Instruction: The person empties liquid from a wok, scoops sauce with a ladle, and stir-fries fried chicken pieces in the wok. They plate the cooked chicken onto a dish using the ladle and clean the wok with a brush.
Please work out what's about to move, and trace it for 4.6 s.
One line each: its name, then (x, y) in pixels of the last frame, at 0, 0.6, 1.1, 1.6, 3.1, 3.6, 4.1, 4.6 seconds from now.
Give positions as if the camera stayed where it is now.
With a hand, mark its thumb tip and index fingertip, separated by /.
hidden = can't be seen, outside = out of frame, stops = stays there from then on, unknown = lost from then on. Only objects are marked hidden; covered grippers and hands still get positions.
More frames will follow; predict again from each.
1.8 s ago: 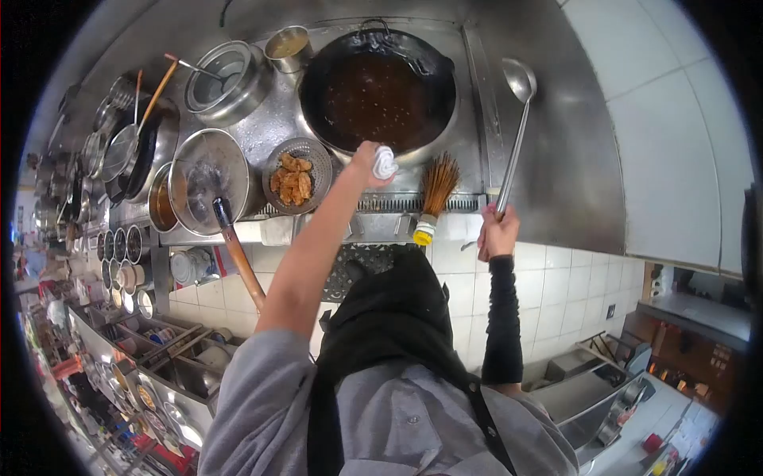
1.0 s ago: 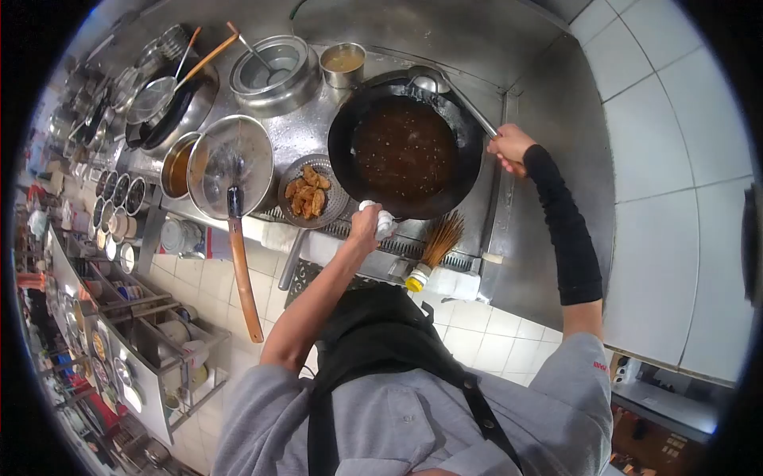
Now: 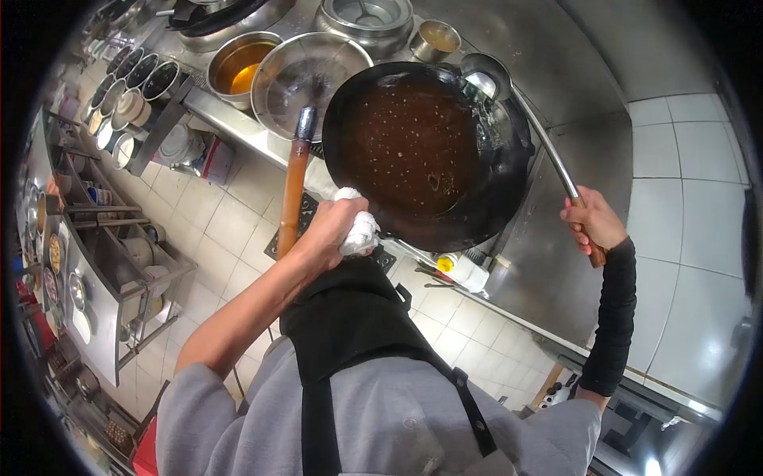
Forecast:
black wok: (427, 157) (343, 139) (331, 139) (329, 140) (330, 125) (342, 101) (347, 63) (339, 57)
long steel ladle with wooden grip: (542, 139) (513, 113) (508, 105) (505, 102) (496, 49) outside outside outside
white cloth: (358, 228) (308, 226) (302, 225) (298, 221) (288, 210) (287, 196) (296, 195) (300, 200)
left hand: (365, 207)/(367, 214) (313, 203)/(317, 205) (307, 201)/(313, 201) (306, 199)/(309, 201) (296, 184)/(296, 191) (293, 167)/(302, 176) (300, 169)/(322, 174) (305, 172)/(331, 174)
right hand: (566, 215)/(573, 207) (548, 205)/(555, 194) (546, 199)/(554, 188) (545, 192)/(554, 182) (573, 120)/(563, 116) (568, 29)/(563, 31) outside unknown

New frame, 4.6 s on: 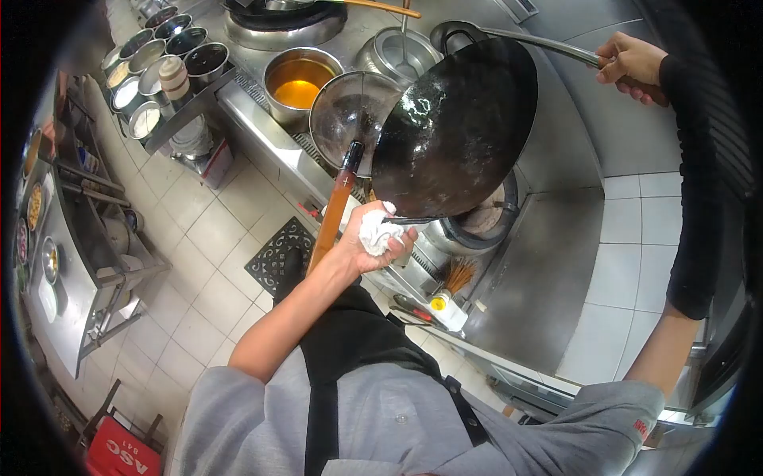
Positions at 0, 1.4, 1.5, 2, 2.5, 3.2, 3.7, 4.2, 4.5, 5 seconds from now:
black wok: (454, 129) (449, 128) (447, 134) (472, 206) (479, 198) stops
long steel ladle with wooden grip: (553, 45) (550, 51) (552, 66) (578, 208) (558, 275) (462, 95) (487, 126) (532, 234) (545, 244) (548, 273)
white cloth: (379, 231) (382, 235) (389, 234) (448, 255) (465, 245) (442, 273) (423, 268) (467, 292) (472, 302) (453, 275)
left hand: (390, 208)/(411, 215) (391, 211)/(413, 217) (399, 211)/(413, 217) (456, 241)/(455, 247) (472, 234)/(468, 238) (461, 267)/(441, 274) (439, 262)/(425, 269) (480, 287)/(468, 290) (482, 303)/(476, 300) (462, 274)/(459, 274)
right hand: (605, 77)/(603, 60) (597, 85)/(596, 67) (597, 107)/(598, 96) (585, 243)/(589, 247) (534, 304)/(534, 304) (453, 108)/(452, 113) (487, 134)/(484, 136) (528, 249)/(524, 253) (536, 251)/(532, 256) (525, 303)/(530, 299)

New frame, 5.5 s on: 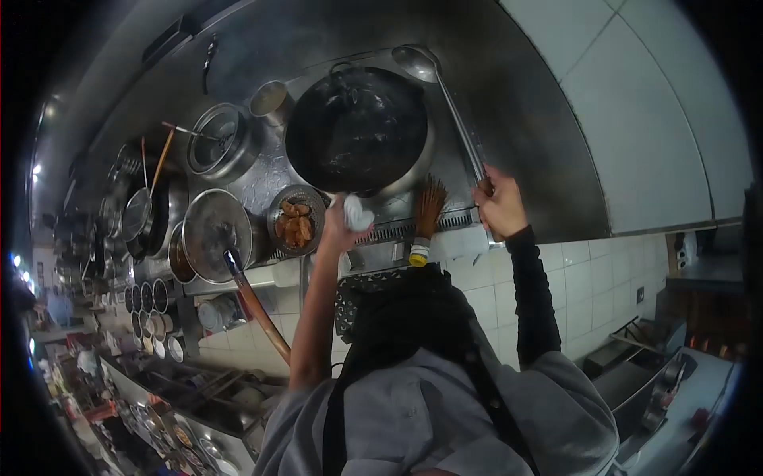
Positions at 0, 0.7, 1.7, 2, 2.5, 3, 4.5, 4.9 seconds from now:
black wok: (356, 131) (339, 139) (288, 113) (283, 116) (317, 125) (364, 133) hidden hidden
long steel ladle with wooden grip: (458, 121) (325, 77) (174, 88) (160, 102) (227, 63) (406, 44) outside outside
white cloth: (355, 213) (312, 216) (276, 221) (275, 222) (299, 214) (364, 198) (512, 457) (491, 435)
left hand: (345, 193)/(359, 198) (303, 197)/(309, 202) (264, 208)/(287, 197) (263, 210)/(288, 197) (288, 197)/(295, 202) (354, 187)/(361, 190) (505, 464)/(504, 460) (488, 441)/(488, 435)
right hand: (477, 191)/(477, 168) (351, 74)/(356, 75) (175, 54)/(174, 41) (159, 73)/(160, 61) (240, 44)/(248, 32) (445, 99)/(448, 92) outside outside

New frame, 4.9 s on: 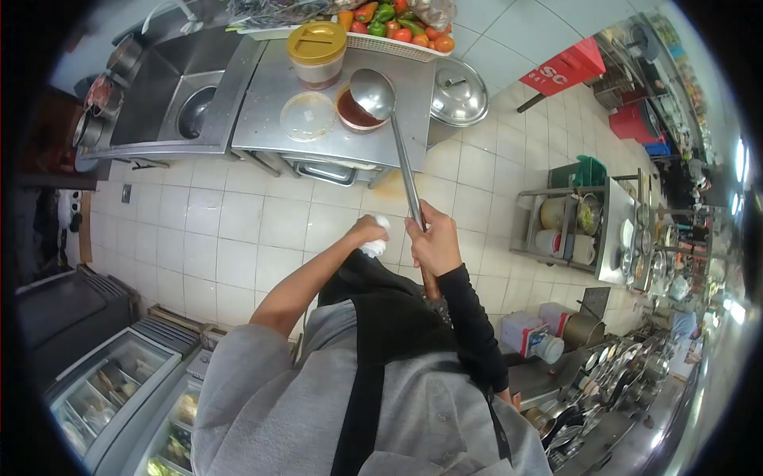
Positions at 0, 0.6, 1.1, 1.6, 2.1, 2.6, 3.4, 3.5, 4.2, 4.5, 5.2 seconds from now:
long steel ladle with wooden grip: (405, 170) (406, 161) (409, 158) (411, 159) (413, 159) (416, 159) (467, 210) (485, 225) (568, 359) (583, 370) outside
white cloth: (376, 238) (390, 247) (389, 248) (391, 248) (391, 250) (391, 249) (396, 257) (400, 263) (587, 257) (613, 251) (617, 255)
small steel bowl: (627, 233) (627, 233) (627, 233) (627, 233) (627, 233) (627, 233) (627, 233) (627, 233) (627, 233) (627, 233) (621, 256)
left hand: (385, 238)/(378, 233) (399, 251)/(394, 241) (399, 251)/(394, 244) (401, 252)/(396, 244) (401, 252)/(397, 245) (402, 252)/(397, 246) (407, 261)/(398, 254) (412, 268)/(404, 262) (588, 266)/(588, 262) (609, 259)/(613, 256) (622, 261)/(620, 256)
right hand: (409, 221)/(409, 218) (412, 211)/(406, 202) (419, 208)/(410, 198) unknown

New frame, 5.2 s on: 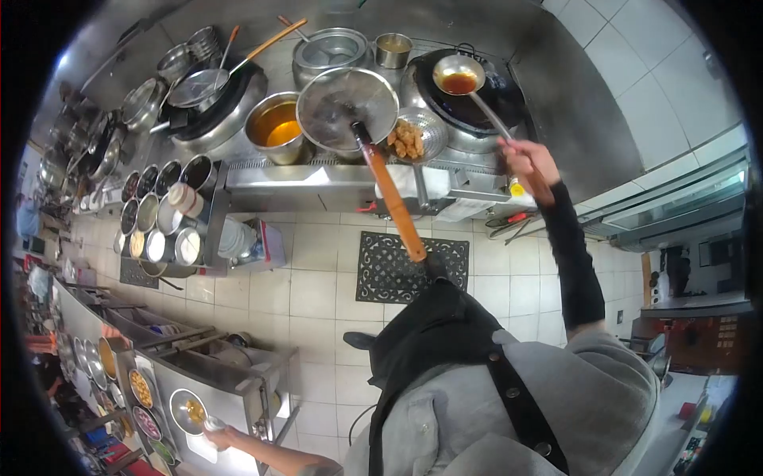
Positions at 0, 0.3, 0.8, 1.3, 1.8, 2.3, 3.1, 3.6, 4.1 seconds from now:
long steel ladle with wooden grip: (491, 117) (513, 105) (526, 111) (539, 112) (530, 113) (527, 112) (531, 111) (510, 101) (515, 113)
white cloth: (217, 428) (238, 411) (454, 84) (484, 59) (476, 65) (477, 66) (462, 51) (443, 90) (470, 453)
small steel bowl: (188, 411) (198, 353) (472, 76) (497, 59) (487, 64) (488, 71) (472, 48) (455, 82) (432, 461)
left hand: (204, 423)/(206, 425) (218, 378)/(213, 376) (463, 80)/(452, 72) (483, 65)/(482, 53) (476, 72)/(471, 62) (474, 68)/(470, 60) (469, 62)/(463, 52) (453, 88)/(442, 83) (460, 459)/(457, 459)
right hand: (510, 141)/(501, 145) (518, 124)/(520, 127) (530, 134)/(530, 133) (550, 152)/(551, 139) (543, 149)/(542, 137) (541, 149)/(539, 137) (545, 146)/(544, 133) (525, 128)/(522, 127) (528, 141)/(525, 133)

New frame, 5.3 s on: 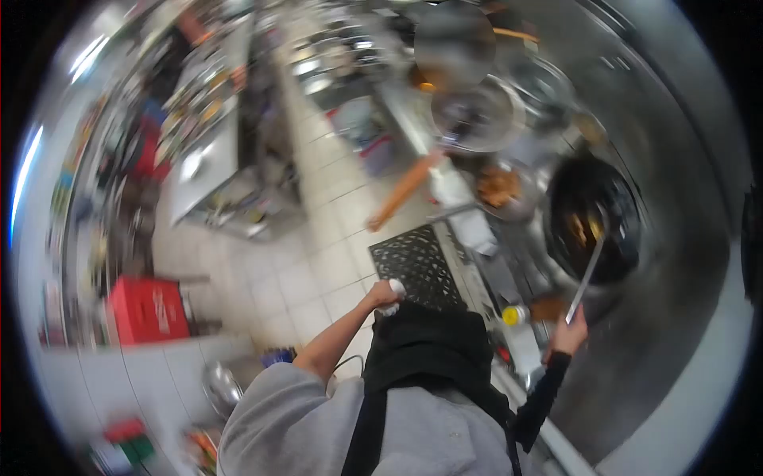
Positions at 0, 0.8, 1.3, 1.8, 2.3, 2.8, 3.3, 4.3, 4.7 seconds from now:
long steel ladle with wooden grip: (588, 274) (589, 272) (589, 268) (589, 241) (592, 268) (584, 262) (589, 243) (594, 277) (578, 275)
white cloth: (392, 296) (423, 304) (440, 308) (428, 279) (419, 262) (444, 251) (439, 256) stops
left hand: (400, 300)/(391, 295) (481, 302)/(488, 304) (449, 310)/(441, 309) (436, 285)/(428, 277) (427, 264)/(419, 258) (455, 253)/(449, 253) (449, 258)/(443, 259) stops
right hand: (566, 313)/(582, 299) (573, 306)/(583, 297) (576, 296)/(581, 285) (570, 281)/(581, 271) (567, 286)/(579, 280) (566, 302)/(579, 290) (571, 270)/(579, 263) (559, 322)/(584, 309) (555, 326)/(572, 309)

